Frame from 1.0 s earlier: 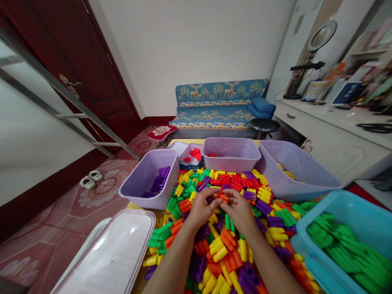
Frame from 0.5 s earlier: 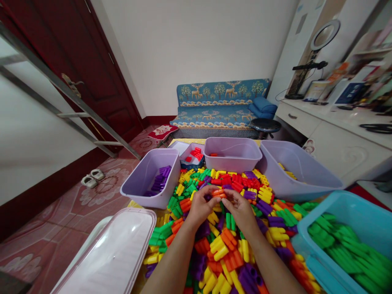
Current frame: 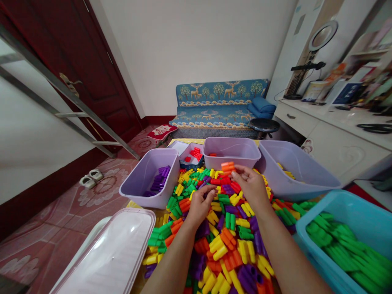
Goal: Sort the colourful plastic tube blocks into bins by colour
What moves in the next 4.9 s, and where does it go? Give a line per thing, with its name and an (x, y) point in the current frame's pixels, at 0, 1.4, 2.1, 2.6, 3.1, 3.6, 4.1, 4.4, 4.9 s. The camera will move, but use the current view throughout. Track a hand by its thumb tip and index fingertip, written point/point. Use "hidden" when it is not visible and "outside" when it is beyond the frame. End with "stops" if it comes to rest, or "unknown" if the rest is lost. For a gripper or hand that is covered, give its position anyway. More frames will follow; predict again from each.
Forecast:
red tube block: hidden (221, 194) (194, 175) hidden hidden hidden hidden hidden hidden
yellow tube block: hidden hidden hidden hidden (222, 192) (218, 188) (176, 169) (206, 182) hidden
purple tube block: hidden hidden hidden hidden hidden hidden hidden (210, 196) (217, 192)
left hand: (215, 191)/(217, 188) (222, 198)/(220, 189) (197, 175)/(197, 177) (208, 178)/(206, 167) (217, 198)/(222, 186) (219, 189)/(218, 187) (177, 172)/(178, 168) (209, 183)/(207, 178) (213, 197)/(219, 190)
right hand: (231, 173)/(231, 168) (225, 195)/(225, 190) (227, 192)/(223, 192) (227, 193)/(224, 192) (227, 194)/(226, 189) (226, 198)/(225, 187) (225, 196)/(224, 190) stops

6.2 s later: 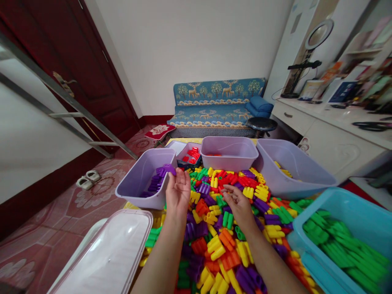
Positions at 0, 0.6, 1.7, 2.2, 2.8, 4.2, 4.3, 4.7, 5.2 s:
green tube block: hidden hidden (233, 196) (294, 192) hidden hidden hidden hidden hidden
left hand: (172, 174)/(174, 172) (198, 193)/(196, 180) (216, 193)/(209, 190) (213, 191)/(212, 187) (213, 191)/(211, 186) (214, 191)/(212, 186) (214, 191)/(212, 185) (220, 199)/(214, 182) (221, 202)/(215, 181)
right hand: (225, 193)/(223, 188) (224, 193)/(222, 189) (234, 195)/(240, 193) (307, 207)/(292, 188) (275, 193)/(294, 183) (234, 188)/(237, 178) (229, 192)/(232, 180) (220, 196)/(220, 180) (218, 194)/(216, 184)

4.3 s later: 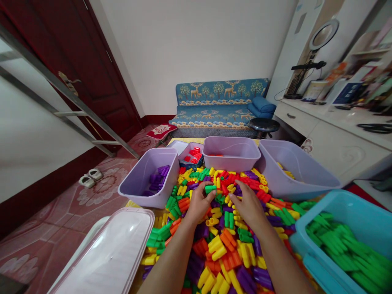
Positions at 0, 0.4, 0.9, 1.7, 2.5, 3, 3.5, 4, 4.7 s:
red tube block: hidden (223, 189) (218, 190) (219, 190) (219, 194) (203, 177) (196, 154) hidden hidden
green tube block: hidden hidden hidden hidden hidden (206, 196) (206, 196) (209, 197) (220, 194)
left hand: (216, 191)/(214, 185) (222, 199)/(216, 182) (223, 202)/(217, 181) (221, 195)/(216, 187) (216, 199)/(219, 193) (206, 181)/(201, 180) (197, 163)/(195, 156) (212, 202)/(214, 190) (219, 197)/(218, 182)
right hand: (231, 193)/(234, 180) (222, 196)/(222, 180) (221, 194)/(218, 184) (223, 194)/(222, 186) (230, 189)/(232, 186) (231, 190)/(232, 186) (231, 190)/(232, 187) (230, 190)/(231, 187) (222, 197)/(221, 191)

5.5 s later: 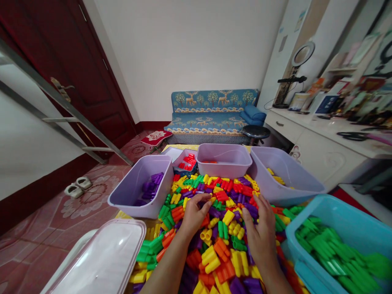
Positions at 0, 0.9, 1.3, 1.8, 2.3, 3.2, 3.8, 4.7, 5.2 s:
purple tube block: hidden (211, 198) (212, 201) (213, 202) (211, 202) (155, 178) hidden hidden hidden
green tube block: hidden hidden hidden hidden hidden hidden hidden (223, 205) (251, 196)
left hand: (212, 202)/(212, 197) (209, 202)/(209, 191) (209, 201)/(210, 195) (209, 204)/(212, 193) (213, 205)/(215, 199) (154, 178)/(163, 168) (199, 194)/(202, 182) (221, 215)/(223, 196) (215, 211)/(221, 203)
right hand: (245, 210)/(253, 196) (215, 210)/(214, 193) (216, 209)/(213, 193) (217, 205)/(216, 194) (220, 203)/(218, 196) (222, 202)/(219, 199) (222, 202)/(218, 200) (227, 212)/(223, 201) (252, 199)/(249, 195)

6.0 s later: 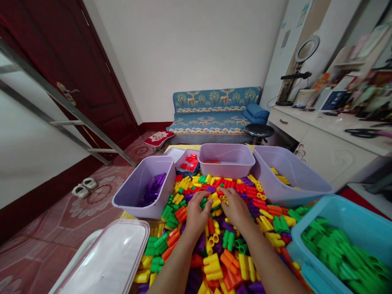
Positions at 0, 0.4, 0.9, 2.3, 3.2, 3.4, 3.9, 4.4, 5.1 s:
red tube block: hidden (213, 197) (195, 178) hidden hidden hidden hidden hidden hidden
green tube block: hidden hidden hidden (213, 207) (266, 192) (306, 200) hidden hidden hidden
left hand: (211, 199)/(213, 195) (214, 201)/(213, 190) (194, 180)/(192, 178) (209, 195)/(211, 187) (219, 210)/(221, 193) (219, 210)/(220, 192) (216, 207)/(218, 192) (229, 214)/(217, 187) (221, 212)/(222, 191)
right hand: (224, 200)/(218, 188) (218, 201)/(216, 193) (230, 199)/(228, 196) (225, 203)/(222, 197) (263, 198)/(266, 195) (312, 210)/(298, 197) (235, 212)/(239, 199) (219, 205)/(220, 190) (222, 205)/(220, 200)

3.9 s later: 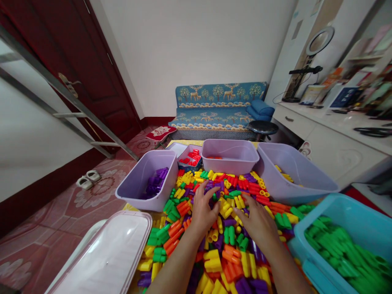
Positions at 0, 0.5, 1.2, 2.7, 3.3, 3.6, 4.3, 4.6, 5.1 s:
green tube block: hidden hidden hidden hidden hidden hidden (232, 189) (239, 183) (296, 183)
left hand: (218, 203)/(220, 188) (231, 209)/(220, 183) (224, 208)/(225, 186) (226, 211)/(224, 188) (226, 213)/(221, 186) (228, 215)/(223, 189) (223, 203)/(219, 192) (215, 197)/(205, 180) (216, 201)/(211, 182)
right hand: (237, 207)/(241, 195) (221, 201)/(222, 186) (224, 200)/(223, 196) (233, 191)/(231, 185) (228, 197)/(223, 188) (228, 199)/(224, 187) (232, 195)/(230, 191) (240, 186)/(240, 184) (227, 196)/(227, 192)

